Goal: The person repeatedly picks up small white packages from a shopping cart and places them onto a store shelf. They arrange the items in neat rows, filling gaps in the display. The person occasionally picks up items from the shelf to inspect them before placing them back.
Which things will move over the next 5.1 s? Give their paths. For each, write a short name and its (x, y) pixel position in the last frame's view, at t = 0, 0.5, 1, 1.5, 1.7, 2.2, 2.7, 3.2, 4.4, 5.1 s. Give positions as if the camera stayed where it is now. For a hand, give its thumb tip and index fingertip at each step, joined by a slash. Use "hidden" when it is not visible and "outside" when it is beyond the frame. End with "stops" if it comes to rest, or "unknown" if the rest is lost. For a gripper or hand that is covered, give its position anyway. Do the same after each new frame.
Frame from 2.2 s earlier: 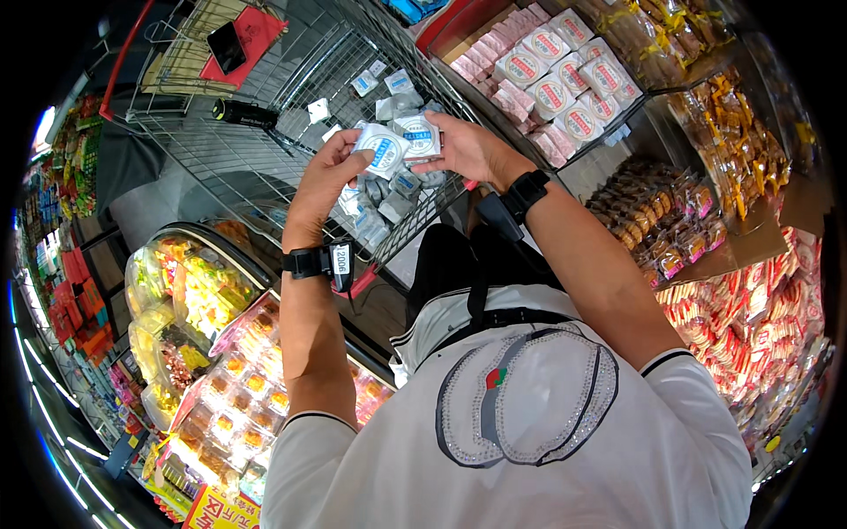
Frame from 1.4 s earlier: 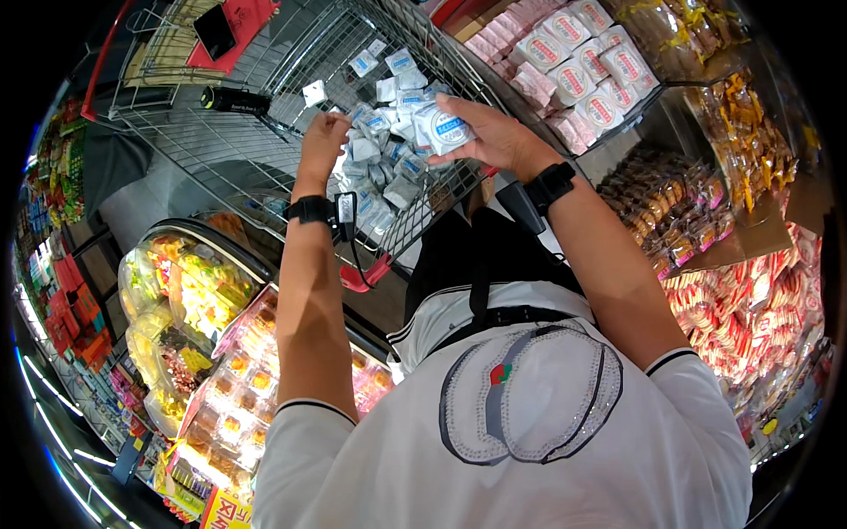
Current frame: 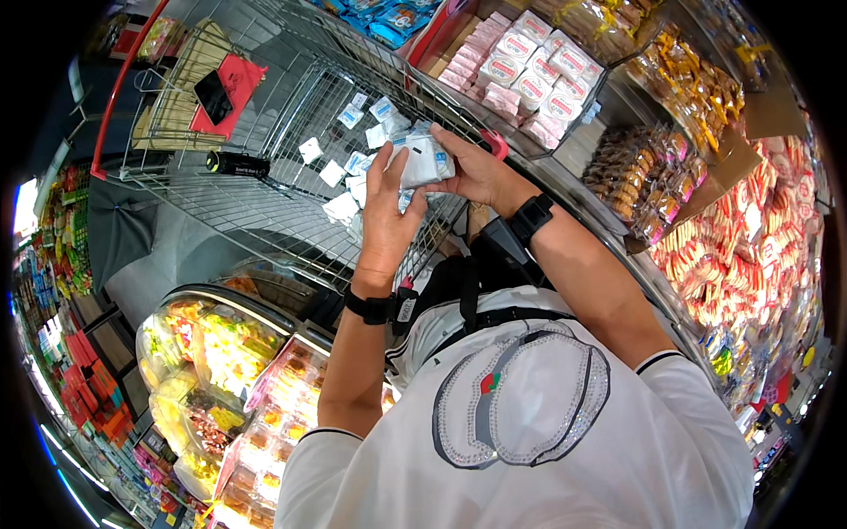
stack of white and blue snack packets: (429, 157) (430, 162) (430, 167) (427, 170) (431, 174) (465, 180) (554, 196) (593, 212) (587, 134) (569, 130)
white and blue snack packet: (416, 161) (418, 165) (359, 160) (379, 178) (397, 183) (454, 185) (554, 199) (598, 216) hidden hidden
left hand: (418, 190)/(409, 150) (410, 190)/(397, 152) (344, 172)/(353, 162) (356, 176)/(368, 164) (376, 177)/(386, 166) (434, 178)/(440, 165) (555, 191)/(546, 175) (608, 209)/(602, 172) (583, 141)/(592, 115) (562, 135)/(567, 125)
right hand: (437, 126)/(417, 141) (438, 130)/(416, 146) (436, 135)/(413, 151) (439, 130)/(409, 149) (447, 133)/(414, 153) (487, 135)/(449, 161) (582, 158)/(539, 178) (618, 182)/(584, 191) (600, 146)/(578, 139) (557, 142)/(546, 134)

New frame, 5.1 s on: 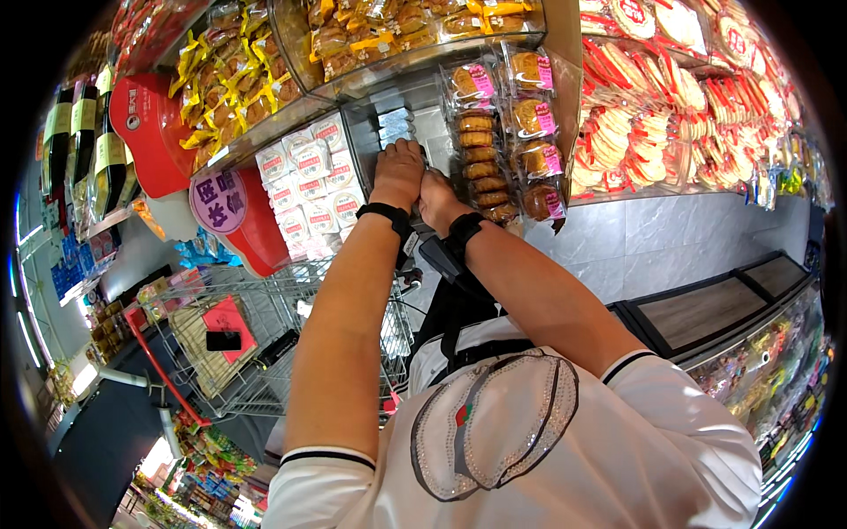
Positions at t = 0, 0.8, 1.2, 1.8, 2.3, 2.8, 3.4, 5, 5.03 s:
left hand: (412, 165)/(408, 150) (421, 196)/(418, 195) (426, 198)/(421, 192) (427, 204)/(423, 199) (300, 314)/(300, 300) (325, 324)/(327, 321) (360, 297)/(339, 293) (354, 275)/(332, 261) (355, 273)/(333, 259)
right hand: (420, 168)/(411, 166) (420, 159)/(415, 159) (420, 160)/(412, 168) (416, 164)/(404, 173) (367, 220)/(360, 234) (321, 290)/(331, 304) (318, 285)/(329, 296) (329, 287)/(324, 282) (329, 287)/(324, 281)

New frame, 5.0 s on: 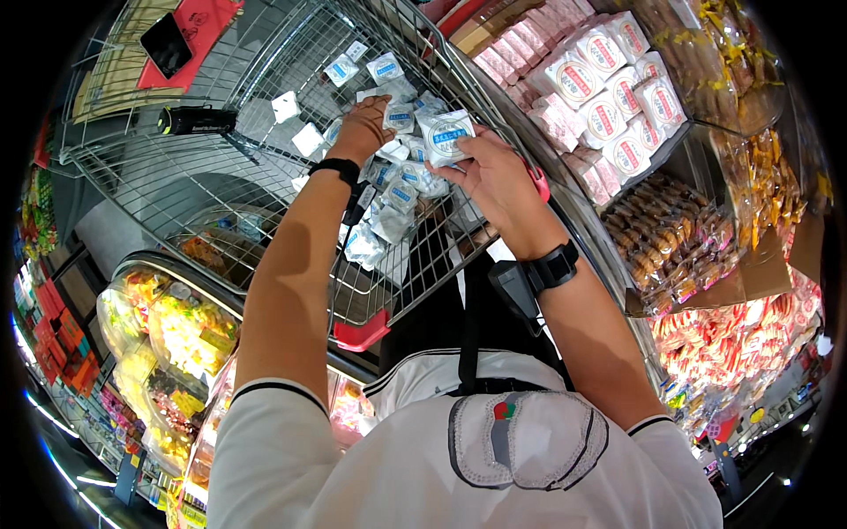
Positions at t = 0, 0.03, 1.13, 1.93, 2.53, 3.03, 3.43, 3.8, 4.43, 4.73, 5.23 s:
stack of white and blue snack packets: (447, 136) (447, 135) (454, 138) (444, 136) (443, 130) (442, 152) (503, 221) (595, 290) (658, 323) (669, 316) (682, 283)
white and blue snack packet: (398, 116) (398, 116) (384, 100) (438, 133) (439, 133) (428, 140) (462, 172) (531, 218) hidden hidden hidden
white and blue snack packet: hidden hidden hidden hidden hidden (354, 133) (368, 162) (463, 227) (603, 256) (618, 259) (633, 230)
left hand: (392, 134)/(390, 97) (394, 134)/(392, 97) (402, 119)/(373, 88) (378, 131)/(370, 102) (392, 157)/(401, 133) (346, 131)/(369, 121) (342, 158)/(385, 146) (448, 222)/(457, 196) (610, 259)/(597, 221) (640, 265)/(618, 212) (651, 251)/(635, 194)
right hand: (460, 140)/(447, 124) (461, 140)/(447, 124) (459, 139)/(446, 124) (457, 131)/(443, 126) (458, 132)/(446, 126) (450, 138)/(428, 126) (489, 173)/(463, 149) (554, 226)/(520, 184) (645, 260)/(602, 233) (651, 252)/(619, 236) (660, 229)/(638, 205)

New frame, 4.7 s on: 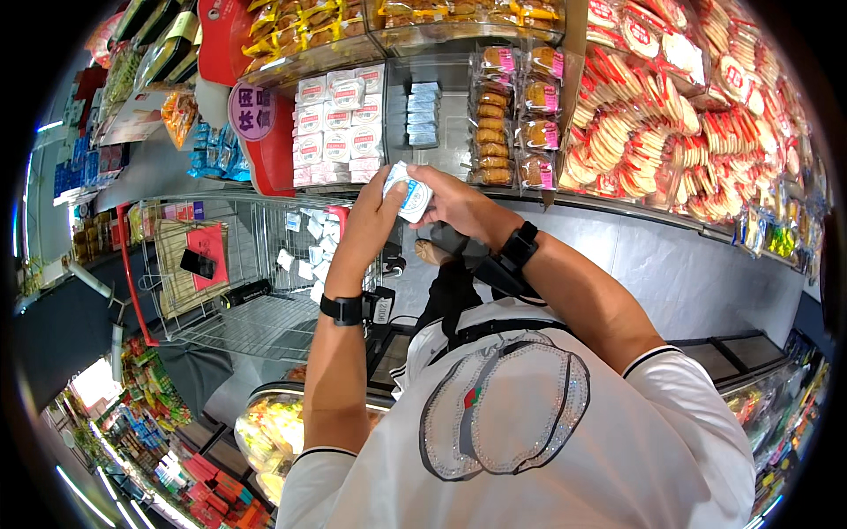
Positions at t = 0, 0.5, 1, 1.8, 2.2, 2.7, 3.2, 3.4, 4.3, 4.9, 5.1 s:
stack of white and blue snack packets: (409, 193) (427, 157) (436, 143) (432, 156) (418, 165) (418, 160) (418, 160) (418, 160) (418, 160) (418, 160) hidden
white and blue snack packet: (408, 194) (423, 162) hidden hidden hidden hidden hidden hidden hidden hidden hidden
white and blue snack packet: hidden hidden hidden hidden hidden hidden hidden hidden (293, 252) (346, 211) (397, 181)
left hand: (404, 185)/(390, 170) (432, 161)/(413, 141) (429, 164)/(424, 132) (427, 157)/(426, 137) (381, 185)/(373, 169) (293, 219)/(291, 214) (346, 234)/(341, 228) (365, 232)/(360, 218) (286, 251)/(293, 242) (334, 217)/(338, 207) (386, 186)/(387, 175)
right hand: (414, 166)/(398, 183) (439, 137)/(419, 144) (443, 137)/(434, 142) (444, 133)/(434, 155) (439, 137)/(432, 153) (437, 135)/(443, 152) (418, 134)/(421, 142) (413, 151)/(417, 157) (402, 162)/(396, 175) (394, 194)/(389, 186) (405, 179)/(403, 168)

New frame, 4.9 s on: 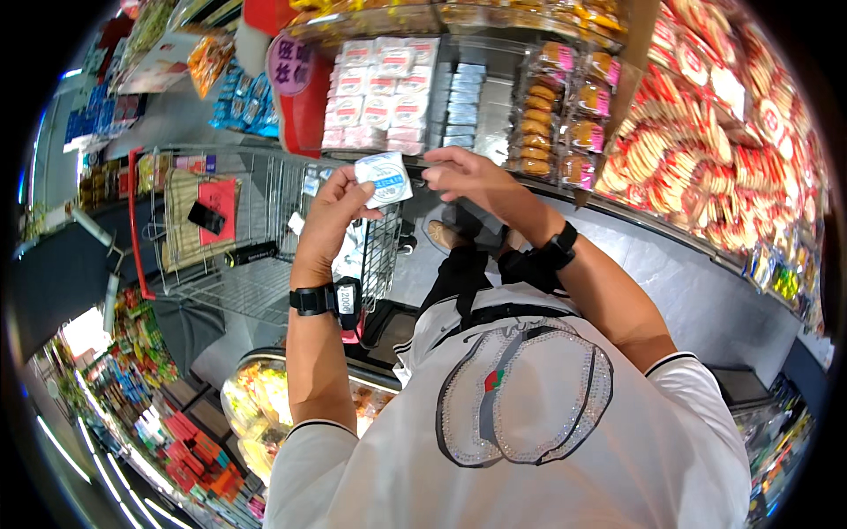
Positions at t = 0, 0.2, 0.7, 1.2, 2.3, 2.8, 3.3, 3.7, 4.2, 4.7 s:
white and blue snack packet: (383, 179) (440, 156) (462, 145) hidden hidden hidden hidden hidden hidden hidden
left hand: (369, 183)/(374, 174) (429, 159)/(429, 148) (460, 92)/(458, 100) (488, 110)/(464, 126) (475, 113)/(450, 128) (473, 110)/(448, 127) (471, 109)/(455, 126) (462, 133)/(462, 139) (425, 120)/(437, 130) (424, 129)/(434, 139)
right hand: (437, 169)/(429, 161) (450, 155)/(446, 144) (483, 146)/(480, 135) (481, 156)/(479, 151) (465, 156)/(465, 157) (462, 152)/(465, 156) (450, 150)/(456, 151) (471, 158)/(475, 158) (458, 150)/(465, 153) (452, 164)/(476, 153)

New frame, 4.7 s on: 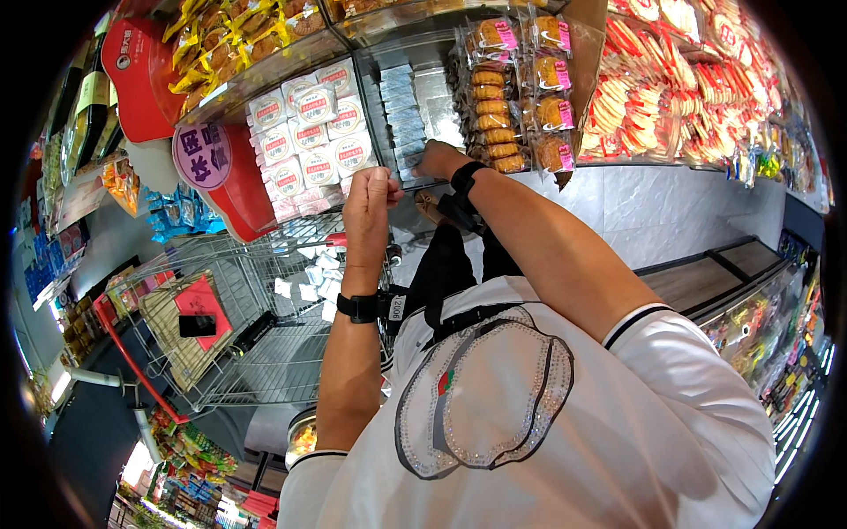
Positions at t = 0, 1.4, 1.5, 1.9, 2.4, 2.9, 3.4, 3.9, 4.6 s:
left hand: (376, 172)/(390, 174) (359, 203)/(370, 204) (357, 213)/(367, 213) (346, 223)/(357, 220) (307, 256)/(317, 250) (303, 325)/(309, 319) (322, 288)/(314, 294) (353, 274)/(332, 288) (295, 295)/(309, 274)
right hand: (411, 178)/(429, 154) (402, 104)/(423, 88) (399, 96)/(418, 80) (401, 82)/(414, 68) (418, 93)/(419, 82) (348, 238)/(343, 247) (307, 266)/(308, 276) (304, 259)/(311, 264) (302, 257)/(309, 259)

